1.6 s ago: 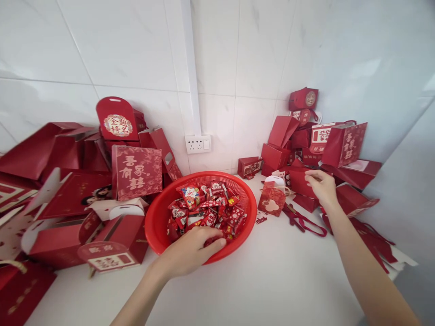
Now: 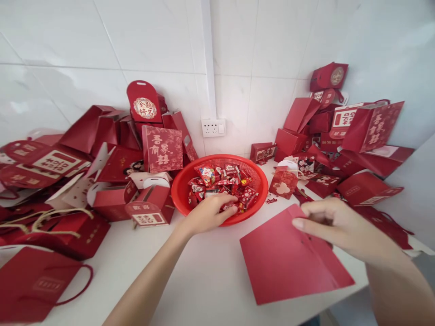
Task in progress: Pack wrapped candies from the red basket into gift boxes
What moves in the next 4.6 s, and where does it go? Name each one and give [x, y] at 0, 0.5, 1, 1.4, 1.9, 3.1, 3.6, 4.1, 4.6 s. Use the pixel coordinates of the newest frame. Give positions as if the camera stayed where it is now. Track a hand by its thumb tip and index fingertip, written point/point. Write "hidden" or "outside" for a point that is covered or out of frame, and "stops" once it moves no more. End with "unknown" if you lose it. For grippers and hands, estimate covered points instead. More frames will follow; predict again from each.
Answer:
red gift box with oval window: [292, 256] [237, 272] [219, 253] [220, 261] [219, 251] stops
red candy packet with striped edge: hidden hidden hidden hidden [242, 181] [246, 166] [250, 164] stops
dark red candy with checkered edge: hidden hidden hidden hidden hidden hidden hidden [234, 164] [243, 160]
left hand: [237, 207]/[240, 206] [248, 235]/[244, 204] [218, 213]/[229, 217] [227, 234]/[232, 238] [223, 208]/[234, 198] [233, 193]/[238, 195] [229, 178]/[233, 174] [228, 166]/[233, 163] [228, 162]/[230, 163]
right hand: [290, 223]/[317, 237] [243, 231]/[228, 221] [245, 236]/[248, 216] [245, 261]/[235, 241] [241, 188]/[232, 180] [242, 169]/[242, 163] [248, 154]/[250, 156] stops

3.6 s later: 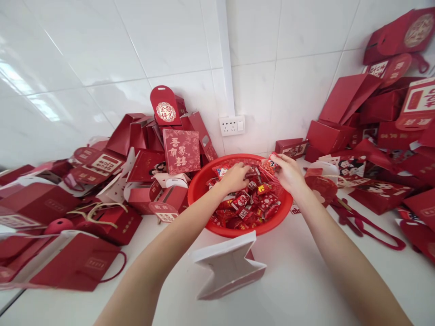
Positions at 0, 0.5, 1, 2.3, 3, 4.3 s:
dark red candy with checkered edge: hidden [252, 165] [262, 162] [264, 164] [261, 168] [265, 165]
left hand: [247, 181]/[252, 176] [245, 167]/[252, 164] [246, 163]/[248, 163] [259, 197]/[256, 192] [255, 167]/[252, 174] [258, 172]/[256, 168]
right hand: [268, 156]/[271, 157] [264, 159]/[266, 160] [265, 158]/[268, 159] [265, 157]/[268, 159] [260, 163]/[264, 165] [265, 158]/[268, 159]

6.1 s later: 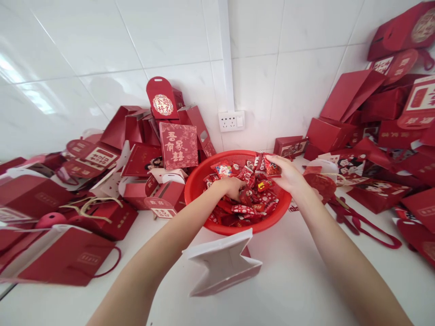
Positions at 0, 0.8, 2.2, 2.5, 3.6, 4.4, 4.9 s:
red candy packet with striped edge: [273, 167] [277, 163] [276, 164] [275, 164] [266, 172] [271, 196] [267, 198]
orange wrapped candy: hidden hidden [242, 194] [242, 186] [229, 186] [220, 187] [218, 184]
red and white wrapped candy: [258, 163] [264, 157] [262, 158] [262, 159] [250, 172] [244, 193] [239, 190]
dark red candy with checkered edge: [263, 164] [268, 160] [267, 162] [267, 162] [255, 174] [254, 201] [249, 200]
left hand: [237, 202]/[244, 193] [259, 198]/[263, 196] [245, 191]/[244, 191] [248, 183]/[243, 184] [233, 196]/[228, 169] [227, 194]/[220, 186] [226, 191]/[213, 186]
right hand: [264, 157]/[266, 156] [270, 152]/[273, 152] [268, 153]/[272, 153] [267, 154]/[271, 153] [253, 161]/[253, 163] [257, 179]/[247, 171] [252, 177]/[241, 173]

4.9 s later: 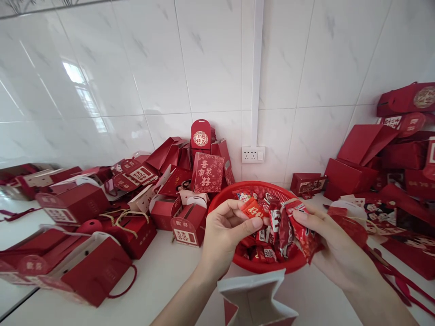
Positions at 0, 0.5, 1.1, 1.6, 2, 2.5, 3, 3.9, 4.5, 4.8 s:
red gift box with oval window: [256, 303] [256, 303] [256, 303] [256, 303] [256, 303] [257, 311] [252, 302] [265, 304] outside outside
red candy packet with striped edge: [304, 231] [309, 230] [306, 232] [309, 231] [313, 231] [329, 239] [319, 270] [297, 238] [303, 239] [317, 231]
orange wrapped candy: [255, 212] [259, 213] [258, 214] [261, 214] [262, 216] [270, 227] [260, 271] hidden hidden hidden
red and white wrapped candy: [275, 220] [279, 218] [277, 222] [280, 220] [282, 221] [296, 238] [290, 283] [271, 243] [265, 239] [266, 242]
dark red candy with checkered edge: [285, 231] [289, 230] [288, 233] [292, 232] [294, 232] [311, 249] [304, 286] [281, 245] [286, 245] [298, 235]
left hand: [264, 219]/[249, 213] [263, 219]/[249, 208] [264, 219]/[249, 208] [257, 211]/[248, 205] [256, 212]/[250, 206] [241, 310]/[241, 325] [234, 285]/[251, 266] [251, 287]/[257, 263] [266, 249]/[243, 268] [263, 249]/[239, 264]
right hand: [290, 210]/[276, 204] [295, 207]/[281, 204] [292, 212]/[281, 211] [295, 211]/[284, 207] [297, 212]/[285, 206] [312, 225]/[299, 217] [306, 271]/[285, 257] [280, 231]/[282, 238] [286, 228]/[281, 226] [297, 215]/[292, 213]

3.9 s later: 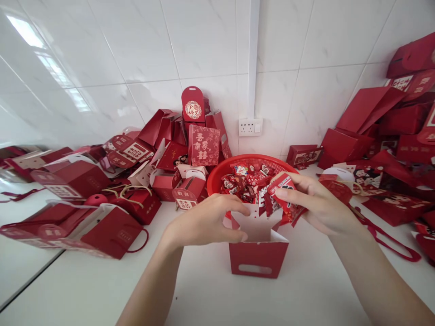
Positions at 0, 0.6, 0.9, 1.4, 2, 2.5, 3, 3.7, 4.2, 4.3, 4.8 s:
red gift box with oval window: [257, 246] [259, 259] [259, 259] [259, 259] [259, 259] [259, 259] [259, 259] [258, 252] stops
red candy packet with striped edge: [287, 195] [292, 195] [306, 186] [305, 196] [307, 195] [310, 198] [324, 195] [298, 216] [289, 203] [291, 201] [286, 198]
red and white wrapped candy: [264, 200] [259, 198] [259, 200] [264, 204] [263, 195] [265, 198] [270, 196] [257, 224] hidden hidden hidden
dark red candy with checkered edge: [273, 201] [277, 201] [288, 191] [288, 199] [288, 194] [294, 202] [305, 198] [283, 226] [272, 208] [272, 206] [264, 204]
left hand: [245, 236]/[252, 219] [259, 206]/[239, 222] [257, 206]/[235, 218] [260, 206]/[252, 220] [257, 194]/[239, 214] [258, 195]/[248, 215] [251, 235]/[247, 239] [251, 240]/[265, 219] [251, 240]/[260, 220] [251, 240]/[259, 219] [253, 237]/[254, 226]
right hand: [272, 190]/[274, 196] [278, 186]/[273, 186] [289, 174]/[284, 174] [286, 185]/[277, 181] [292, 178]/[290, 181] [294, 186]/[287, 185] [305, 178]/[298, 180] [278, 216]/[270, 210] [276, 201]/[273, 202] [276, 198]/[272, 196] [272, 193]/[269, 189]

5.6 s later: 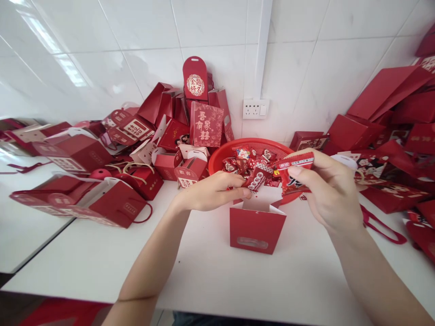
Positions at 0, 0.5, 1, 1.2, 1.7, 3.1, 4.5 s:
red candy packet with striped edge: [296, 173] [298, 176] [301, 190] [293, 194] [282, 199] [261, 190] hidden
dark red candy with checkered edge: [258, 177] [262, 186] [260, 192] [258, 199] [254, 206] hidden hidden
left hand: [254, 192]/[234, 201] [251, 194]/[234, 203] [246, 205]/[251, 208] [244, 209]/[252, 209] [243, 206]/[258, 204] [245, 214]/[255, 207] [240, 202]/[255, 204]
right hand: [285, 164]/[283, 170] [282, 174]/[277, 167] [278, 188]/[274, 187] [271, 195]/[269, 196] [267, 199]/[260, 201] [259, 186]/[256, 178] [269, 187]/[263, 181]

